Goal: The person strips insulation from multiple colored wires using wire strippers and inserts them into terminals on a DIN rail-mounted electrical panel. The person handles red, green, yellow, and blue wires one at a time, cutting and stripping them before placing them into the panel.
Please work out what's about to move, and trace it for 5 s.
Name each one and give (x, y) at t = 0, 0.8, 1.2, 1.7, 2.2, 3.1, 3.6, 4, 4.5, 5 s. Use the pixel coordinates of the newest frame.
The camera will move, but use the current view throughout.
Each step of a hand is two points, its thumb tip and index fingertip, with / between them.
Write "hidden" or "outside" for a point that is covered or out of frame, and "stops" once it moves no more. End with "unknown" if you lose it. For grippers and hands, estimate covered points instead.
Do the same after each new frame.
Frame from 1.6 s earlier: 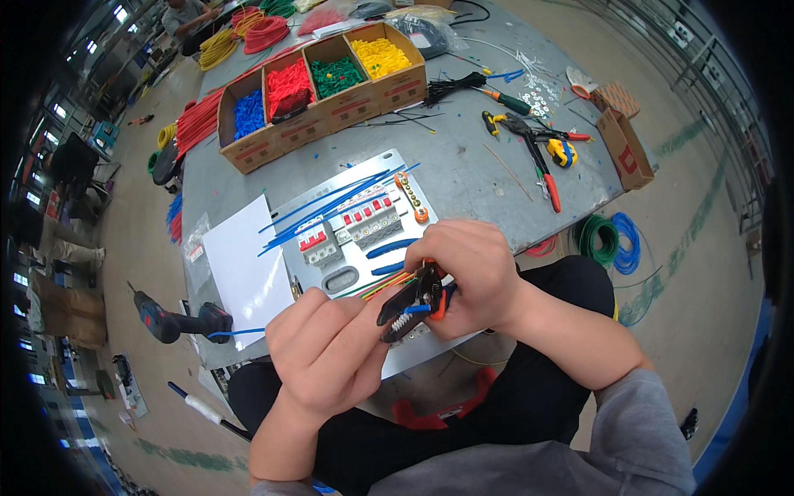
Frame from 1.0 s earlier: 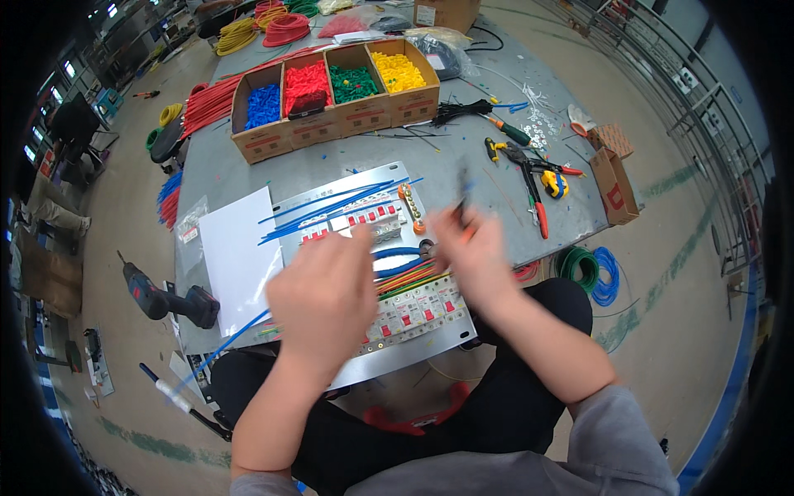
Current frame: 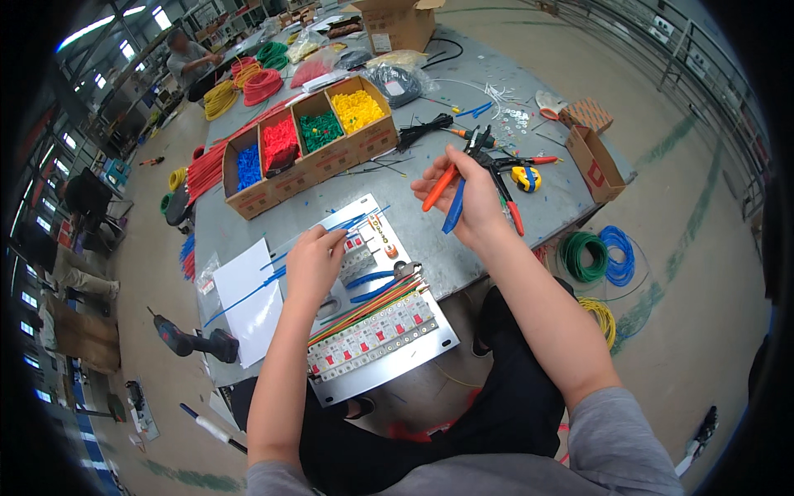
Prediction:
wire stripper with orange and blue handles: (463, 167) (445, 174) (439, 175) (431, 181) (422, 187) (362, 308) (355, 317) (368, 316) (366, 307) (372, 291)
long blue wire: (282, 270) (308, 254) (295, 258) stops
blue wire: hidden hidden hidden (297, 239) (290, 218) (284, 333) (286, 336) (291, 340) (288, 343) (285, 343)
left hand: (341, 241)/(342, 234) (351, 234)/(353, 226) (350, 221)/(351, 219) (325, 224)/(325, 222) (307, 212)/(306, 205) (322, 332)/(321, 311) (333, 349)/(330, 317) (339, 348)/(333, 316) (335, 347)/(330, 313) (330, 336)/(320, 299)
right hand: (453, 144)/(438, 164) (430, 154)/(419, 174) (423, 158)/(413, 177) unknown

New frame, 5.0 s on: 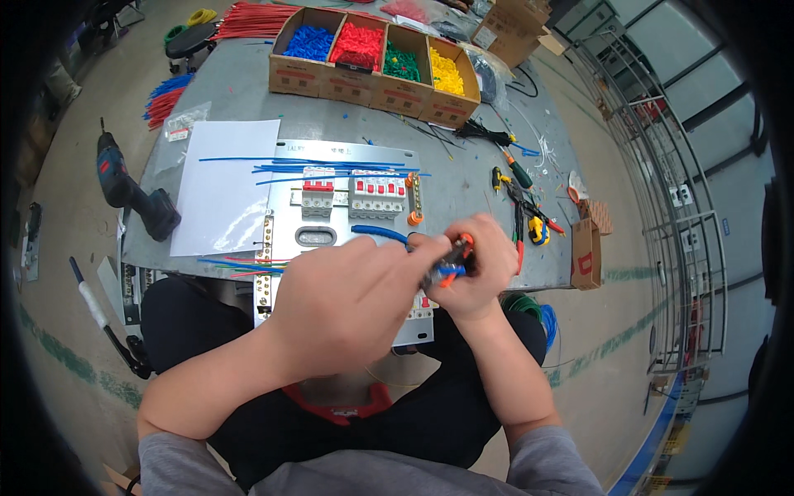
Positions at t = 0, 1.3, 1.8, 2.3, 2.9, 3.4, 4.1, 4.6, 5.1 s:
wire stripper with orange and blue handles: (454, 260) (526, 192) (517, 188) (514, 189) (513, 188) (512, 186) (512, 185) (515, 193) (457, 249)
blue wire: (320, 270) (348, 175) hidden hidden hidden hidden hidden hidden hidden
blue wire: hidden hidden hidden hidden (324, 159) (310, 145) (326, 140) (371, 137) (341, 243)
left hand: (387, 289)/(432, 244) (389, 174)/(387, 170) (380, 175)/(379, 170) (378, 164)/(374, 161) (373, 158)/(357, 162) (343, 158)/(339, 155) (354, 146)/(351, 140) (393, 149)/(406, 139) (384, 255)/(402, 241)
right hand: (418, 234)/(446, 236) (516, 177)/(504, 180) (509, 173)/(498, 181) (507, 174)/(493, 180) (503, 175)/(489, 181) (504, 175)/(489, 180) (501, 172)/(491, 190) (498, 179)/(490, 179) (417, 263)/(420, 242)

